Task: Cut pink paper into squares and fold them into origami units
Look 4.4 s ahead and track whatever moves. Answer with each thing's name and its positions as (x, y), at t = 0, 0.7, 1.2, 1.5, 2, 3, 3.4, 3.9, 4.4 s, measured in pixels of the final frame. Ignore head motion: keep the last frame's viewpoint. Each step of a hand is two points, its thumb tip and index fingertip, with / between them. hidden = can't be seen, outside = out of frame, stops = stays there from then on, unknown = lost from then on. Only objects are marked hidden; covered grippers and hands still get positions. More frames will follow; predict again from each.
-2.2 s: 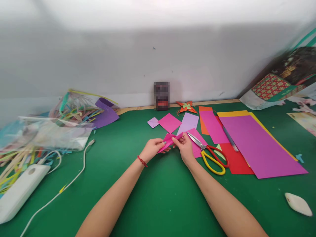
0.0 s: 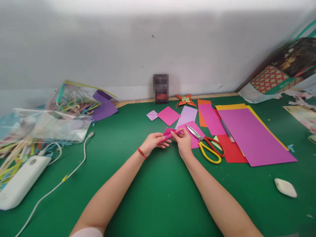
folded pink origami paper: (169, 134) (170, 133) (169, 133) (170, 133) (169, 133) (170, 133) (170, 134) (169, 137) (166, 141)
left hand: (168, 136)/(169, 139) (169, 136)/(167, 139) (166, 137)/(166, 140) (166, 137)/(166, 140) (167, 137)/(165, 140) (169, 137)/(167, 144) (170, 138)/(167, 145) (171, 140)/(168, 147) (170, 146)/(166, 152)
right hand: (171, 132)/(177, 132) (171, 132)/(177, 133) (171, 131)/(175, 127) (172, 129)/(173, 130) (172, 130)/(174, 132) (168, 132)/(173, 143) (168, 134)/(175, 147) (174, 130)/(176, 147) (171, 132)/(174, 149)

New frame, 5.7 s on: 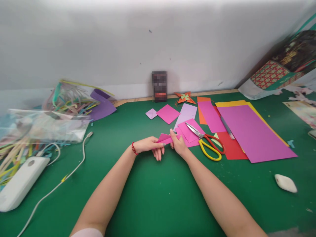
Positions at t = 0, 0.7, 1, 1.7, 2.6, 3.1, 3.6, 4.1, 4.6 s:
folded pink origami paper: (165, 138) (165, 137) (163, 136) (161, 135) (166, 133) (166, 139) (166, 140) (170, 127) (162, 134)
left hand: (168, 144)/(163, 155) (165, 144)/(160, 154) (163, 142)/(157, 151) (157, 142)/(151, 151) (168, 139)/(165, 148) (172, 141)/(168, 146) (171, 140)/(167, 148) (166, 131)/(170, 130) (158, 129)/(172, 128)
right hand: (170, 130)/(173, 147) (166, 133)/(172, 145) (169, 131)/(169, 146) (168, 132)/(170, 142) (167, 132)/(169, 143) (169, 131)/(171, 146) (171, 128)/(174, 145) (175, 127)/(171, 135) (163, 136)/(165, 144)

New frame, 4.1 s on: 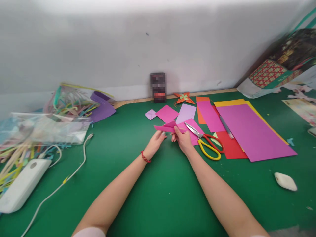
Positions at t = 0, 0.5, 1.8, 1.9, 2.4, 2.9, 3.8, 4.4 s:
folded pink origami paper: (169, 128) (162, 135) (164, 132) (164, 132) stops
left hand: (165, 132)/(169, 130) (157, 130)/(171, 129) (161, 129)/(166, 132) (162, 130)/(166, 130) (164, 133)/(168, 128) (166, 133)/(170, 129) (168, 138)/(171, 131) (164, 132)/(169, 135)
right hand: (174, 127)/(170, 135) (163, 137)/(164, 144) (167, 131)/(166, 139) (166, 132)/(166, 139) (166, 132)/(166, 138) (166, 133)/(166, 139) (171, 127)/(173, 139) (167, 132)/(167, 142)

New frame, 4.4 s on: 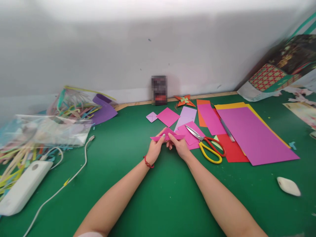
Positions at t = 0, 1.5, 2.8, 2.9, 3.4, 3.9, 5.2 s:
folded pink origami paper: (167, 136) (170, 138) (170, 135) (171, 135) (171, 136) (169, 136) (160, 138)
left hand: (165, 135)/(170, 138) (167, 141)/(167, 132) (167, 140)/(171, 147) (167, 141)/(170, 140) (168, 141)/(169, 131) (155, 134)/(174, 134) (160, 134)/(161, 130)
right hand: (168, 134)/(168, 145) (167, 134)/(169, 142) (167, 137)/(169, 141) (167, 137)/(169, 140) (167, 137)/(170, 139) (172, 135)/(177, 147) (164, 143)/(161, 143)

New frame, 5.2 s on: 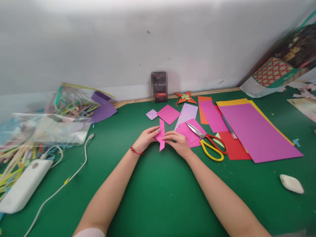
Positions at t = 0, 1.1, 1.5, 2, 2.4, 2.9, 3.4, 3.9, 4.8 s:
folded pink origami paper: (160, 136) (163, 131) (166, 130) (167, 129) (167, 129) (168, 130) (168, 131) (167, 130) (166, 134)
left hand: (160, 131)/(161, 128) (165, 133)/(160, 132) (167, 132)/(164, 131) (169, 134)/(166, 137) (169, 135)/(166, 137) (168, 133)/(170, 138) (169, 134)/(170, 138) (169, 134)/(169, 138) (169, 138)/(168, 142)
right hand: (164, 140)/(161, 141) (168, 132)/(171, 128) (169, 131)/(170, 131) (170, 131)/(171, 131) (169, 132)/(171, 136) (171, 130)/(172, 134) (169, 133)/(170, 135) (167, 133)/(169, 136) (167, 136)/(173, 144)

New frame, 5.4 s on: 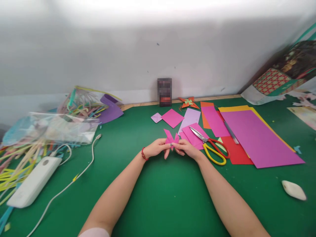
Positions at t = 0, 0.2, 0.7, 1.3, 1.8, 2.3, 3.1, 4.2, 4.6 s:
left hand: (174, 145)/(172, 150) (175, 145)/(173, 150) (174, 149)/(171, 154) (171, 139)/(172, 147) (171, 140)/(172, 146) (171, 136)/(172, 137) (175, 134)/(175, 137) (178, 138)/(176, 144) (171, 134)/(171, 138)
right hand: (172, 144)/(178, 153) (171, 143)/(178, 151) (168, 143)/(173, 152) (173, 137)/(177, 147) (174, 138)/(174, 141) (178, 138)/(170, 133) (180, 131)/(180, 137) (182, 130)/(182, 138) (173, 136)/(175, 141)

